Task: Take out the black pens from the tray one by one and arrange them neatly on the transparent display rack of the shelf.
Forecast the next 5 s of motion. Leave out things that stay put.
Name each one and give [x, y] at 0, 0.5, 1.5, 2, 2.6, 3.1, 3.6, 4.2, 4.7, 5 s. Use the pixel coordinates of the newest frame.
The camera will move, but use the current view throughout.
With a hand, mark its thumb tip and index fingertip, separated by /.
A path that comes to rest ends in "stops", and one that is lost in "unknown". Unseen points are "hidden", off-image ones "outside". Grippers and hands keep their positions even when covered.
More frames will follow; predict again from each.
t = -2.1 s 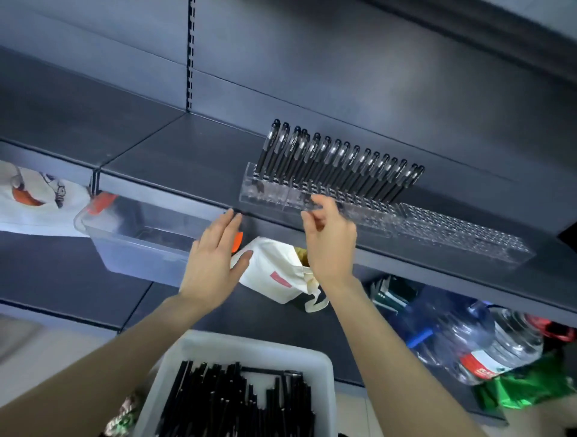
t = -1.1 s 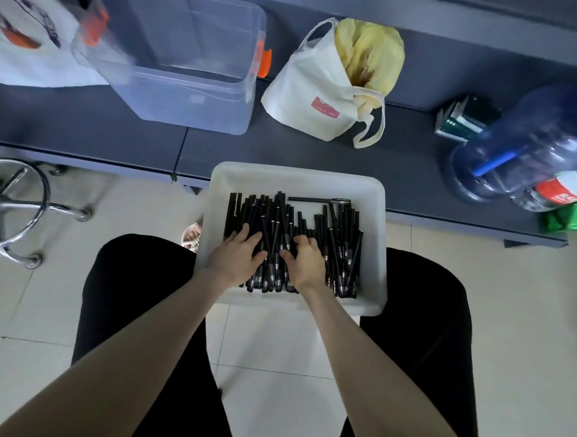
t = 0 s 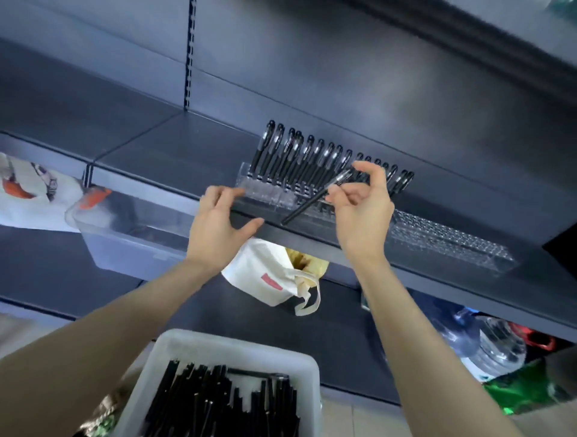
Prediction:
black pen: [317, 196] [324, 155] [312, 162] hidden hidden hidden hidden hidden hidden hidden
black pen: hidden hidden hidden hidden hidden hidden hidden [221, 393] [306, 258] [340, 184]
left hand: [260, 219]/[244, 192] [255, 193]/[237, 157] [253, 194]/[235, 156] [253, 195]/[234, 158] [197, 350]/[182, 310] outside/[128, 411] outside/[130, 415] [190, 394]/[186, 347] [265, 281]/[267, 276] [277, 214]/[255, 176]
right hand: [333, 184]/[348, 165] [338, 140]/[349, 123] [331, 156]/[327, 135] [321, 161]/[323, 140] [265, 312]/[273, 295] outside/[225, 416] outside [241, 407]/[234, 396] [337, 243]/[351, 235] [367, 167]/[386, 154]

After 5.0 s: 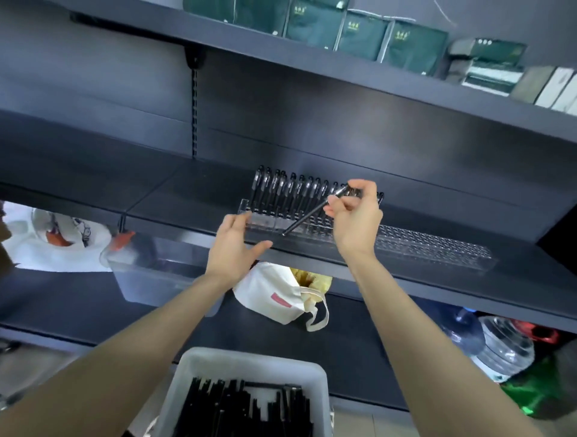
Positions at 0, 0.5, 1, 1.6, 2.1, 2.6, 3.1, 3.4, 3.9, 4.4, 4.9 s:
black pen: [316, 210] [317, 190] [306, 201] hidden hidden hidden hidden hidden hidden hidden hidden
black pen: hidden hidden hidden hidden hidden hidden [243, 433] [249, 381] [307, 239] [324, 191] [317, 200]
left hand: [270, 239]/[251, 210] [260, 223]/[238, 194] [257, 223]/[238, 195] [239, 283]/[224, 254] outside/[165, 422] outside/[162, 426] outside/[169, 423] [227, 379]/[230, 348] [283, 266]/[279, 258] [267, 224]/[233, 196] [263, 224]/[236, 198]
right hand: [335, 195]/[347, 184] [324, 178]/[330, 167] [315, 191]/[311, 177] [298, 248]/[301, 234] [232, 430]/[247, 405] outside [243, 425]/[245, 421] [259, 395]/[257, 384] [318, 226]/[336, 214] [328, 179]/[341, 168] [319, 186]/[322, 173]

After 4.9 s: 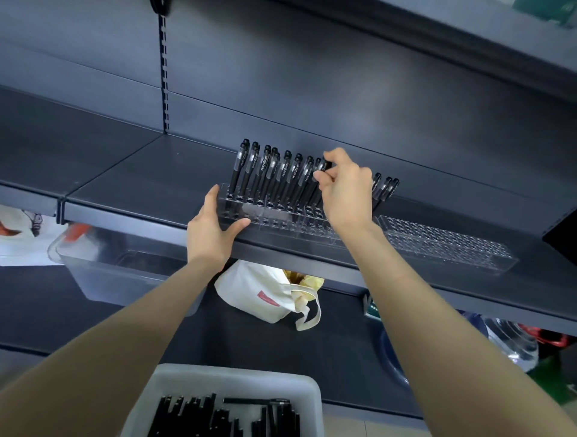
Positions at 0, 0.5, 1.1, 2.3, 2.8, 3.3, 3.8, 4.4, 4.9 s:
black pen: hidden hidden hidden hidden outside [297, 325] [354, 178] [326, 188] hidden
left hand: [247, 216]/[213, 182] [245, 217]/[213, 182] [175, 391]/[151, 349] outside outside [262, 347]/[264, 338] [262, 219]/[214, 177] [250, 217]/[218, 180] [249, 222]/[204, 175]
right hand: [321, 168]/[324, 152] [324, 176]/[322, 160] [257, 352]/[266, 331] outside outside [310, 319]/[326, 305] [364, 162]/[377, 147] [328, 173]/[332, 159] [331, 188]/[338, 169]

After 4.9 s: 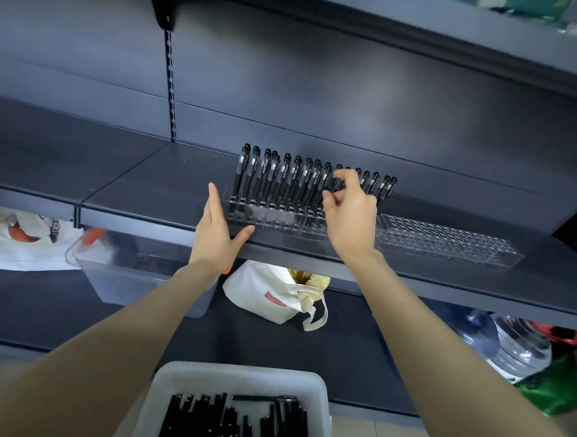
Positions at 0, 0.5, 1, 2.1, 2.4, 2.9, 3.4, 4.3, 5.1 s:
black pen: hidden hidden hidden [248, 362] [311, 251] [351, 177] [332, 194] hidden hidden
left hand: [252, 222]/[209, 179] [183, 436]/[160, 389] outside [214, 378]/[215, 368] [270, 279]/[256, 249] [267, 214]/[215, 180] [265, 215]/[218, 184] outside/[149, 398] outside
right hand: [330, 188]/[336, 169] [252, 378]/[257, 354] outside [269, 357]/[280, 346] [330, 236]/[342, 220] [361, 158]/[368, 150] [341, 175]/[340, 164] [245, 416]/[254, 395] outside

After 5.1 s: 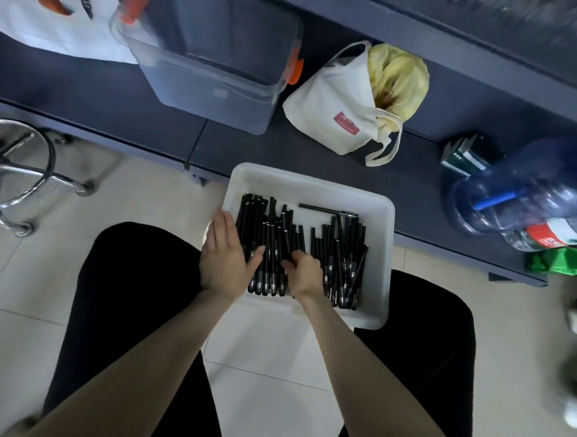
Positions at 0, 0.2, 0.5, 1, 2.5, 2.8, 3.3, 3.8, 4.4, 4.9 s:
black pen: hidden [297, 247] [308, 216] [485, 44] outside outside hidden hidden hidden hidden
black pen: hidden hidden hidden hidden hidden hidden hidden hidden [288, 257] [311, 226]
left hand: [262, 244]/[226, 221] [259, 245]/[225, 214] [289, 212]/[283, 174] [414, 80]/[418, 81] outside outside [334, 52]/outside [249, 250]/[226, 219] [253, 250]/[223, 227] [276, 229]/[267, 195]
right hand: [287, 258]/[291, 269] [295, 245]/[289, 253] [320, 231]/[317, 219] [531, 21]/[564, 13] outside outside outside [303, 239]/[310, 226] [290, 267]/[295, 264] [321, 241]/[308, 226]

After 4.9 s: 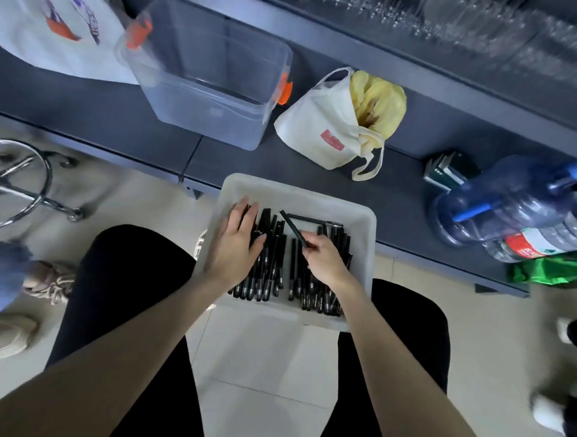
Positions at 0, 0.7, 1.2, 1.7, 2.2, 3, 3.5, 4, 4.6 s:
black pen: [297, 232] [478, 54] outside outside outside hidden hidden hidden hidden
left hand: [263, 234]/[254, 203] [410, 83]/[411, 93] outside outside outside [269, 204]/[244, 169] [241, 269]/[211, 237] [243, 262]/[212, 238] [310, 191]/[314, 171]
right hand: [305, 246]/[293, 232] [514, 33]/[553, 15] outside outside outside [354, 184]/[359, 169] [279, 268]/[303, 254] [281, 272]/[287, 268] [333, 213]/[328, 201]

